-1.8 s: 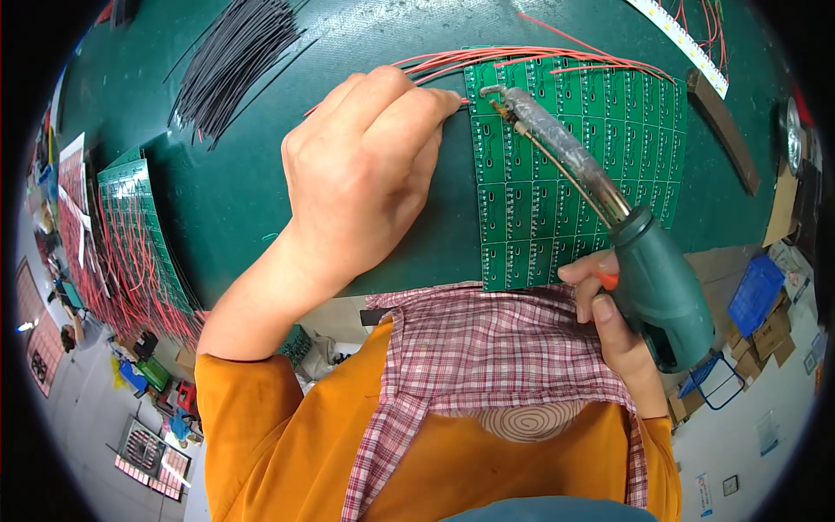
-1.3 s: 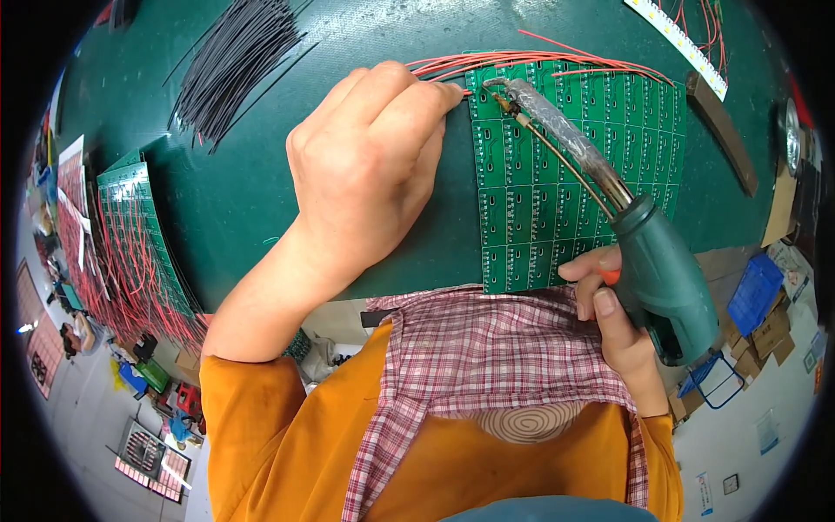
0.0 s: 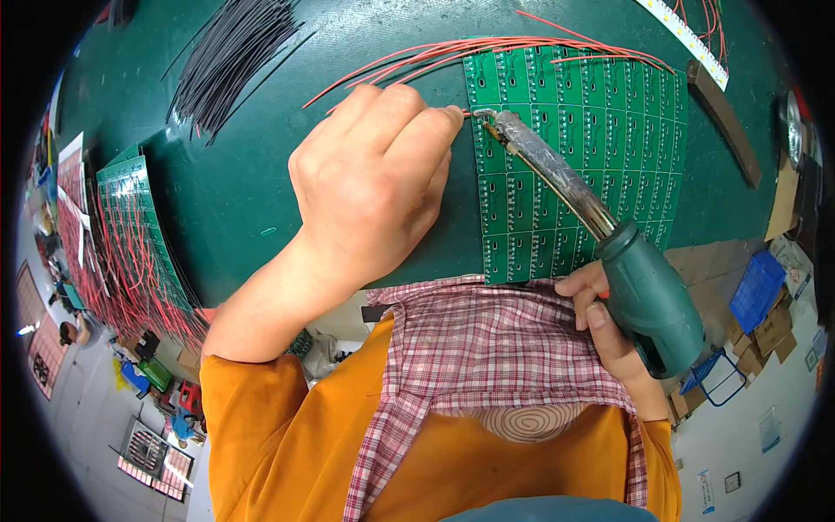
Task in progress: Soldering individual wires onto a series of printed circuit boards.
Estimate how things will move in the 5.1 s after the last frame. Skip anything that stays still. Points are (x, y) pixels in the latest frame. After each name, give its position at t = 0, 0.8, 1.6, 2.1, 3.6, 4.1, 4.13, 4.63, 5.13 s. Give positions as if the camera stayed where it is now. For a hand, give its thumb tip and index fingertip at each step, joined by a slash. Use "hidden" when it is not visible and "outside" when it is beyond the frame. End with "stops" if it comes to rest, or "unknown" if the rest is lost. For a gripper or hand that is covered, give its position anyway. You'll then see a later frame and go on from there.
green soldering gun: (625, 254) (657, 255) (629, 253) (655, 249) (720, 239) (721, 237) (721, 238) (714, 230) (681, 225)
single red wire: (394, 110) (373, 123) stops
single red wire: hidden (216, 82) (463, 114) (458, 109) (398, 134) stops
left hand: (428, 137)/(446, 121) (223, 106)/(232, 87) (436, 129)/(465, 114) (445, 132)/(462, 116) unknown
right hand: (583, 308)/(583, 268) (610, 316)/(606, 270) (580, 305)/(576, 280) (601, 312)/(602, 268) (670, 287)/(678, 241) (668, 286)/(674, 240) (667, 287)/(674, 241) (663, 278)/(671, 238) (636, 275)/(653, 239)

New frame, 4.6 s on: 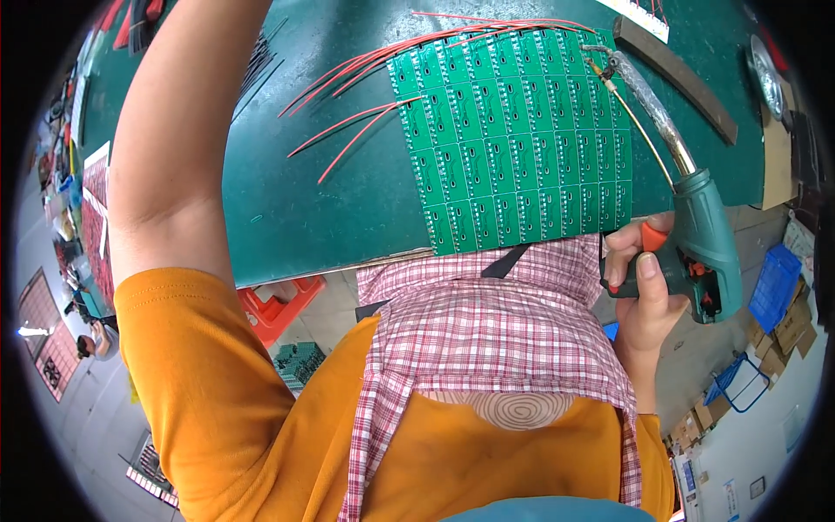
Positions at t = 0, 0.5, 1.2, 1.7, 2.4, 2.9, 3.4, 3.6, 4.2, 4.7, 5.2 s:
green soldering gun: (697, 198) (664, 202) (696, 213) (647, 208) (679, 198) (660, 201) (637, 229) (633, 239) (612, 238) (634, 235) (627, 232)
small bunch of red wires: hidden outside (441, 83) (523, 281) (258, 153) (247, 164) (425, 126) (419, 122) (418, 127) (419, 124) (464, 111)
left hand: outside outside (444, 54)/(464, 59) (551, 255)/(556, 276) (223, 155)/(234, 124) (194, 167)/(200, 136) (403, 126)/(430, 107) (406, 129)/(423, 113) (421, 126)/(440, 110) (423, 128)/(434, 111) (440, 120)/(463, 107)
right hand: (646, 257)/(653, 216) (622, 261)/(636, 221) (639, 272)/(649, 227) (603, 302)/(592, 240) (635, 272)/(633, 216) (623, 274)/(617, 223) (599, 286)/(595, 242) (587, 294)/(584, 256) (584, 295)/(567, 253) (587, 295)/(582, 270) (586, 294)/(582, 263)

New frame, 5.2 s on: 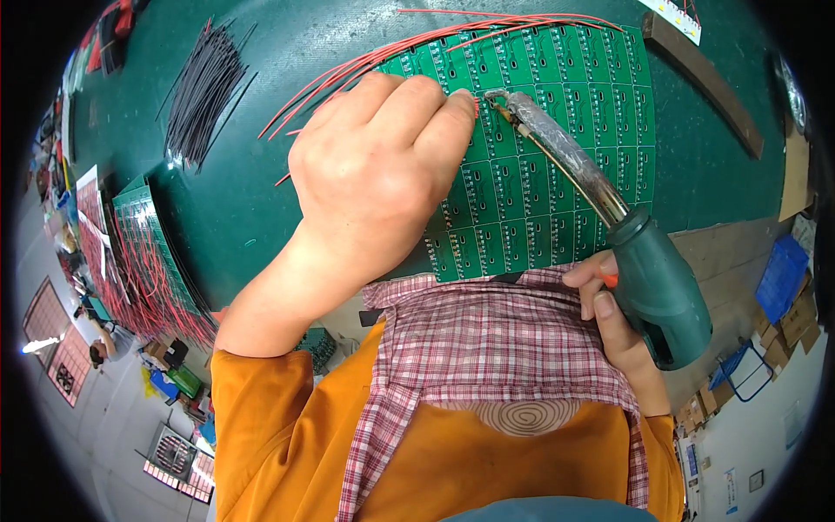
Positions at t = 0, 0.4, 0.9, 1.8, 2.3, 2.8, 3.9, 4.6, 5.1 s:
green soldering gun: (637, 239) (653, 237) (646, 242) (663, 246) (649, 246) (668, 247) (668, 245) (661, 252) (673, 251)
small bunch of red wires: (459, 108) (460, 107) (484, 104) (505, 110) (511, 103) (511, 101) (533, 97) (546, 98) (547, 98)
left hand: (433, 118)/(459, 104) (438, 121)/(460, 105) (458, 115)/(482, 100) (473, 109)/(508, 95) (485, 118)/(504, 97) (483, 109)/(508, 93) (503, 115)/(521, 98) (514, 111)/(540, 95) (515, 118)/(539, 97)
right hand: (590, 302)/(588, 269) (603, 298)/(594, 273) (603, 301)/(598, 272) (613, 305)/(612, 293) (605, 299)/(602, 270) (621, 301)/(615, 283) (621, 297)/(622, 262) (615, 298)/(611, 271) (629, 299)/(621, 279)

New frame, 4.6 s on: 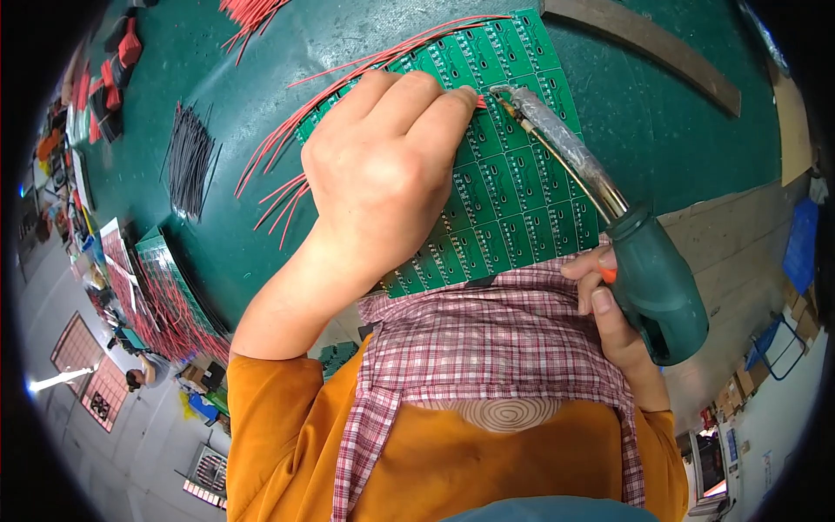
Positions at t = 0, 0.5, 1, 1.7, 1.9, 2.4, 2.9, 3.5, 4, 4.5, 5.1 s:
green soldering gun: (635, 236) (648, 233) (651, 237) (649, 238) (659, 235) (632, 248) (645, 244) (645, 248) (630, 249) (632, 241) (636, 239)
small bunch of red wires: (470, 102) (471, 101) (492, 94) (478, 100) (494, 93) (473, 106) (472, 106) (495, 95) (471, 104) (463, 92) (462, 77)
left hand: (442, 122)/(461, 101) (444, 128)/(460, 103) (454, 105)/(483, 92) (443, 116)/(465, 101) (455, 95)/(487, 85) (446, 128)/(463, 102) (448, 133)/(470, 102) (452, 102)/(485, 91) (441, 128)/(461, 102) (438, 118)/(461, 99) (427, 94)/(451, 76)
right hand: (587, 292)/(580, 263) (602, 292)/(591, 271) (600, 294)/(591, 270) (599, 298)/(587, 281) (603, 295)/(592, 269) (591, 303)/(583, 273) (590, 298)/(577, 270) (598, 296)/(583, 279) (586, 301)/(588, 268) stops

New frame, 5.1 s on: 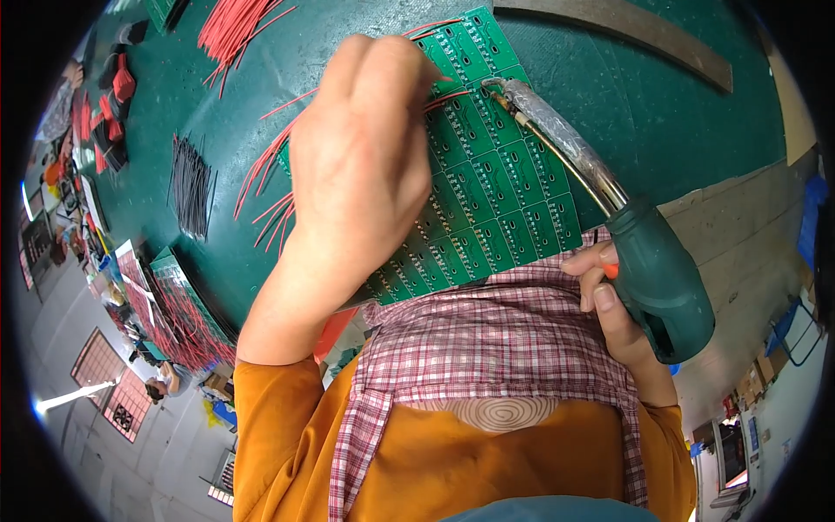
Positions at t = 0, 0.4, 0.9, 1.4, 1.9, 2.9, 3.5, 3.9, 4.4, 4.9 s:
green soldering gun: (637, 227) (638, 226) (631, 226) (624, 224) (642, 225) (649, 227) (667, 224) (663, 217) (616, 206) (588, 90)
small bunch of red wires: (437, 78) (441, 66) (444, 70) (439, 60) (438, 59) (474, 80) (477, 80) hidden hidden hidden
left hand: (406, 99)/(425, 79) (440, 104)/(445, 56) (440, 97)/(437, 68) (462, 100)/(458, 55) (456, 98)/(450, 58) (450, 110)/(463, 82) (447, 104)/(471, 83) (450, 99)/(464, 84) (357, 241)/(367, 239) (438, 202)/(440, 200)
right hand: (594, 293)/(590, 257) (589, 291)/(587, 257) (587, 293)/(588, 254) (589, 285)/(587, 247) (593, 285)/(581, 258) (607, 283)/(590, 257) (613, 288)/(617, 240) (612, 280)/(616, 236) (561, 294)/(557, 235) (573, 228)/(538, 162)

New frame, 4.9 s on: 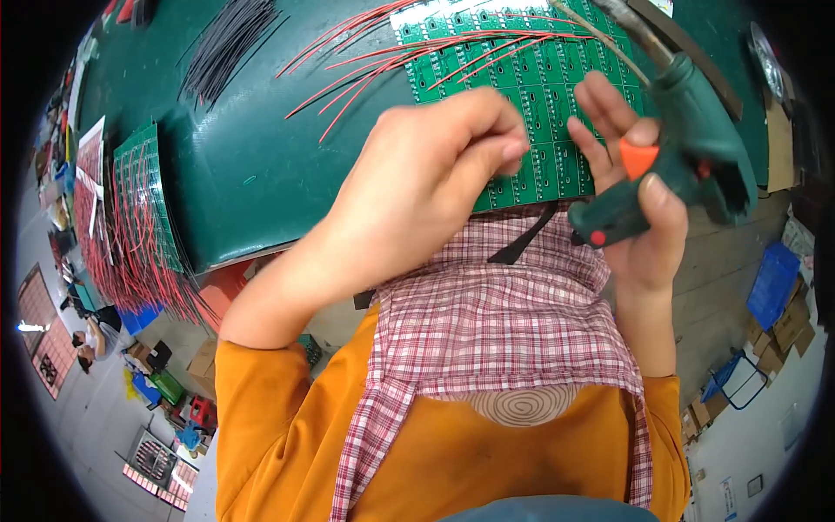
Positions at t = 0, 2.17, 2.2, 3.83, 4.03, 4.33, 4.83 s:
green soldering gun: (688, 98) (632, 228) (633, 228) (625, 237) (645, 228) (651, 220) (671, 151)
left hand: (517, 152)/(513, 155) (417, 139)/(430, 132) (421, 137)/(434, 130) (446, 128)/(461, 118) (445, 128)/(461, 118) (449, 133)/(453, 133) (412, 117)/(422, 101)
right hand: (658, 194)/(624, 141) (598, 285)/(583, 253) (597, 286)/(584, 255) (596, 287)/(589, 263) (604, 287)/(600, 248) (610, 279)/(605, 235) (639, 217)/(622, 164)

